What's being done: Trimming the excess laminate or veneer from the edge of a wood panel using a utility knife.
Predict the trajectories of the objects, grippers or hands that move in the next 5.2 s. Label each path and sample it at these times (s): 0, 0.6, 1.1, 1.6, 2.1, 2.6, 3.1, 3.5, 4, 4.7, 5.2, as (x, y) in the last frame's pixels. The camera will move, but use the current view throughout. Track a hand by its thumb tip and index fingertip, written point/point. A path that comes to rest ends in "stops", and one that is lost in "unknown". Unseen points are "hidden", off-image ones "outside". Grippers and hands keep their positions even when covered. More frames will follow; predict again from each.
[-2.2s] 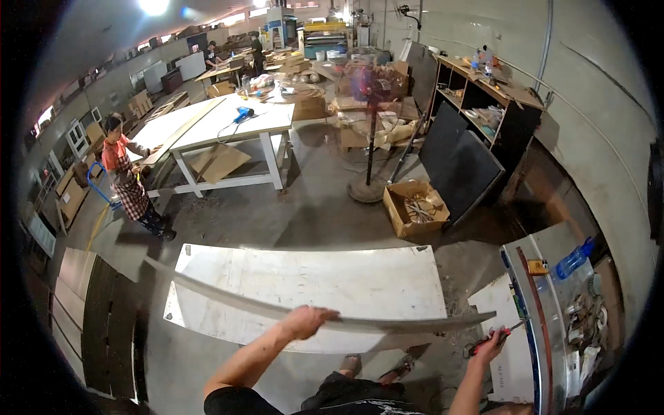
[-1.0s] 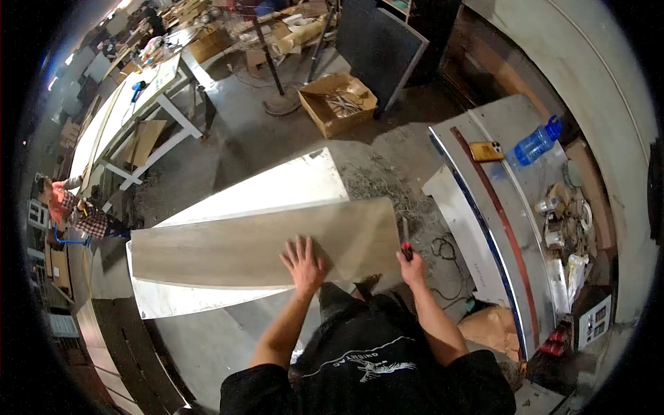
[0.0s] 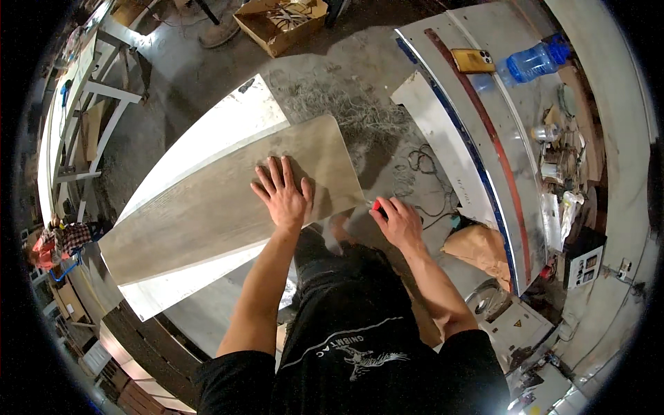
long grey-brown wood panel: (239, 197) (231, 203) (213, 215) (204, 242) (194, 218) (216, 245) (181, 266) (166, 292) (163, 300) (154, 292) (154, 297)
red and black utility knife: (377, 207) (365, 128) (345, 122) (402, 226) (363, 316) (293, 357) (195, 333) (178, 331) (169, 325) (146, 327) (145, 321)
left hand: (303, 179)/(283, 156) (308, 181)/(288, 157) (312, 197)/(296, 167) (243, 275)/(236, 253) (214, 270)/(216, 255) (221, 298)/(218, 283) (163, 298)/(157, 285) (152, 307)/(147, 295) (147, 300)/(144, 290) (142, 291)/(142, 286) (142, 292)/(141, 289)
right hand: (375, 210)/(381, 198) (351, 130)/(357, 120) (334, 126)/(342, 119) (390, 221)/(398, 217) (352, 314)/(366, 308) (288, 354)/(296, 351) (191, 330)/(192, 327) (169, 331)/(176, 328) (162, 321)/(167, 321) (143, 328)/(149, 327) (142, 321)/(147, 322)

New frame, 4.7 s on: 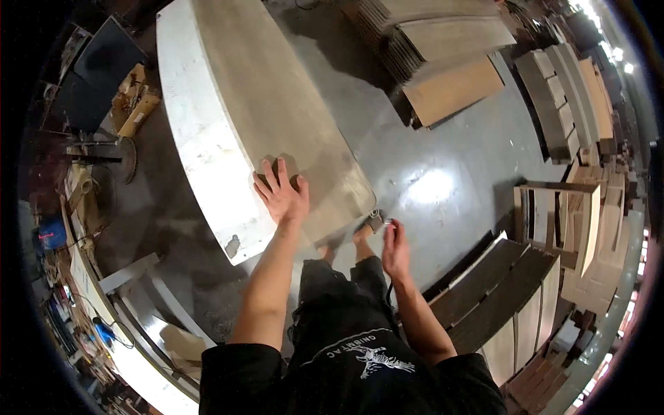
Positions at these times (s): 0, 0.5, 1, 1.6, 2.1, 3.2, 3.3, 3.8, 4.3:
long grey-brown wood panel: (278, 109) (286, 110) (281, 111) (280, 114) (278, 109) (274, 101) (273, 103) (264, 86) (257, 70)
red and black utility knife: (388, 224) (375, 222) (380, 216) (387, 201) (413, 240) (348, 132) (328, 101) (284, 33) outside
left hand: (299, 178)/(281, 158) (301, 178)/(283, 158) (302, 181)/(284, 158) (297, 181)/(281, 158) (292, 179)/(274, 160) (294, 184)/(269, 171) (295, 187)/(269, 173) (298, 193)/(271, 183) (303, 195)/(276, 192)
right hand: (389, 227)/(390, 221) (374, 226)/(379, 223) (379, 216)/(385, 214) (385, 202)/(388, 196) (408, 238)/(410, 237) (345, 133)/(351, 129) (326, 103)/(333, 101) (280, 32)/(290, 34) outside

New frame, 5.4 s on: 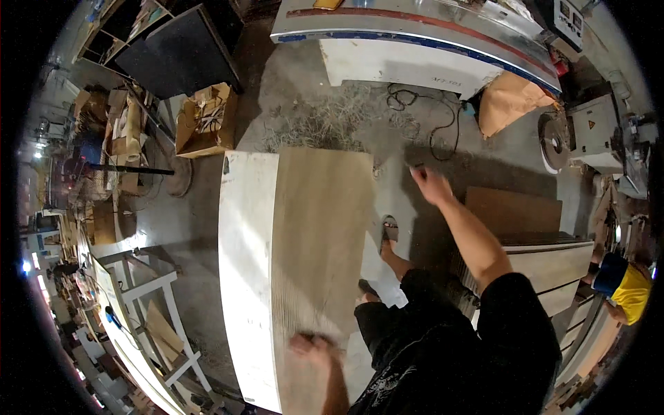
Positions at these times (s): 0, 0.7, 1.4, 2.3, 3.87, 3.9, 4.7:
long grey-brown wood panel: (320, 270) (318, 269) (318, 257) (321, 258) (305, 363) (304, 364) (313, 385)
red and black utility knife: (417, 169) (438, 236) (398, 153) (391, 165) (354, 369) (353, 373) (357, 397)
left hand: (315, 330)/(292, 329) (320, 208)/(304, 189) (310, 226)/(293, 207) (315, 220)/(294, 203) (307, 392)/(296, 382) (306, 391)/(295, 382) (311, 391)/(305, 385)
right hand: (414, 170)/(422, 167) (445, 229)/(437, 231) (382, 157)/(388, 160) (379, 167)/(371, 157) (345, 368)/(336, 369) (343, 374)/(335, 375) (344, 398)/(339, 396)

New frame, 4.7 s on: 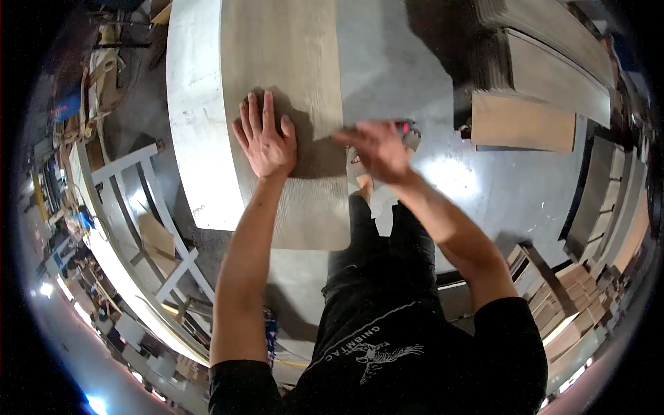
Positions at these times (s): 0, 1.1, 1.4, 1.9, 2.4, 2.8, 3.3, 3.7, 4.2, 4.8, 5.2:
long grey-brown wood panel: (285, 88) (265, 67) (275, 64) (280, 60) (285, 56) (283, 45) (289, 65) (293, 39) (300, 36) (279, 53) (279, 53)
red and black utility knife: (382, 132) (378, 257) (352, 254) (257, 265) (341, 256) (241, 253) (295, 304) (311, 313) (361, 324) (414, 300) (406, 247)
left hand: (285, 117)/(270, 90) (306, 160)/(309, 133) (307, 156)/(309, 129) unknown
right hand: (357, 146)/(345, 133) (358, 257)/(355, 244) (346, 250)/(344, 242) (247, 261)/(246, 249) (334, 244)/(342, 239) (230, 246)/(230, 236) (306, 300)/(305, 295) (331, 316)/(328, 309) (366, 322)/(371, 314) (402, 304)/(418, 291) (389, 265)/(399, 246)

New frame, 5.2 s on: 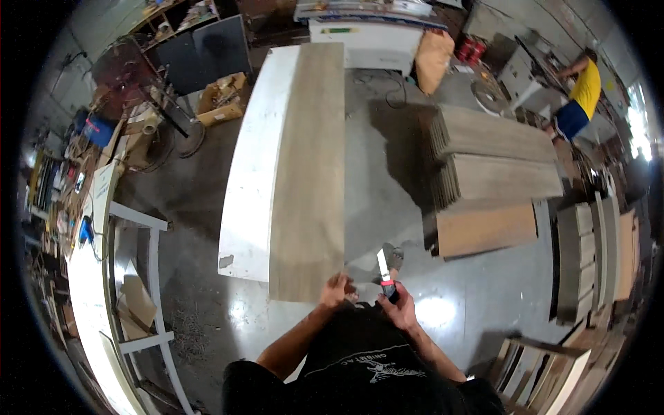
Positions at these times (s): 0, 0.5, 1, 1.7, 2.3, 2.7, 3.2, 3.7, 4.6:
long grey-brown wood panel: (311, 166) (311, 166) (314, 175) (346, 248) (325, 284) (319, 279) (327, 279) (327, 289) (360, 410)
red and black utility knife: (388, 282) (396, 233) (382, 207) (366, 171) (359, 208) (332, 127) (332, 109) (327, 161) (316, 310)
left hand: (349, 275)/(352, 276) (306, 305)/(306, 311) (312, 280)/(321, 278) (390, 362)/(394, 355) (369, 340)/(360, 328) (354, 360)/(352, 347) (359, 335)/(359, 313) (371, 341)/(369, 321) (385, 410)/(384, 401)
right hand: (377, 296)/(383, 283) (390, 234)/(385, 232) (368, 190)/(368, 193) (348, 168)/(351, 164) (350, 212)/(341, 203) (316, 129)/(313, 126) (325, 112)/(330, 113) (314, 112)/(320, 113) (310, 317)/(321, 314)

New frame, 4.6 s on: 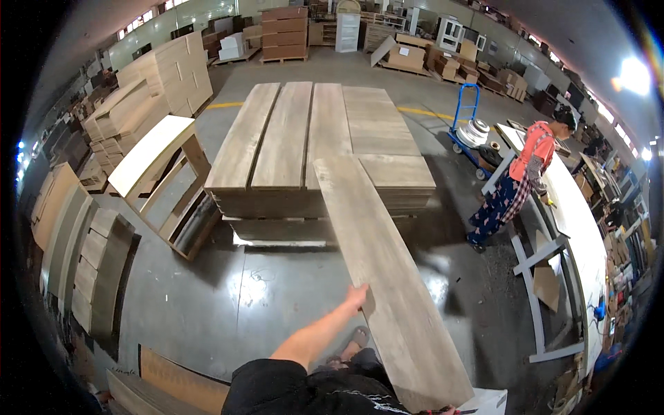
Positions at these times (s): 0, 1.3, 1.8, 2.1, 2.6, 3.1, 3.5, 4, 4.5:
long grey-brown wood panel: (389, 280) (335, 133) (335, 127) (334, 126) (331, 128) (332, 132) (335, 129) (337, 122) (342, 120)
red and black utility knife: (448, 411) (375, 194) (373, 181) (373, 179) (373, 186) (373, 191) (369, 189) (368, 181) (374, 184)
left hand: (368, 283)/(363, 287) (320, 172)/(318, 187) (319, 159)/(318, 174) (319, 159)/(318, 173) (320, 190)/(316, 175) (320, 190)/(322, 180) (319, 190)/(323, 180) (321, 186)/(325, 177) (326, 193)/(326, 181)
right hand: (454, 405)/(443, 407) (367, 193)/(369, 190) (364, 181)/(367, 179) (364, 179)/(369, 179) (365, 186)/(369, 188) (366, 193)/(372, 194) (366, 194)/(371, 181) (366, 184)/(369, 177) (371, 185)/(375, 180)

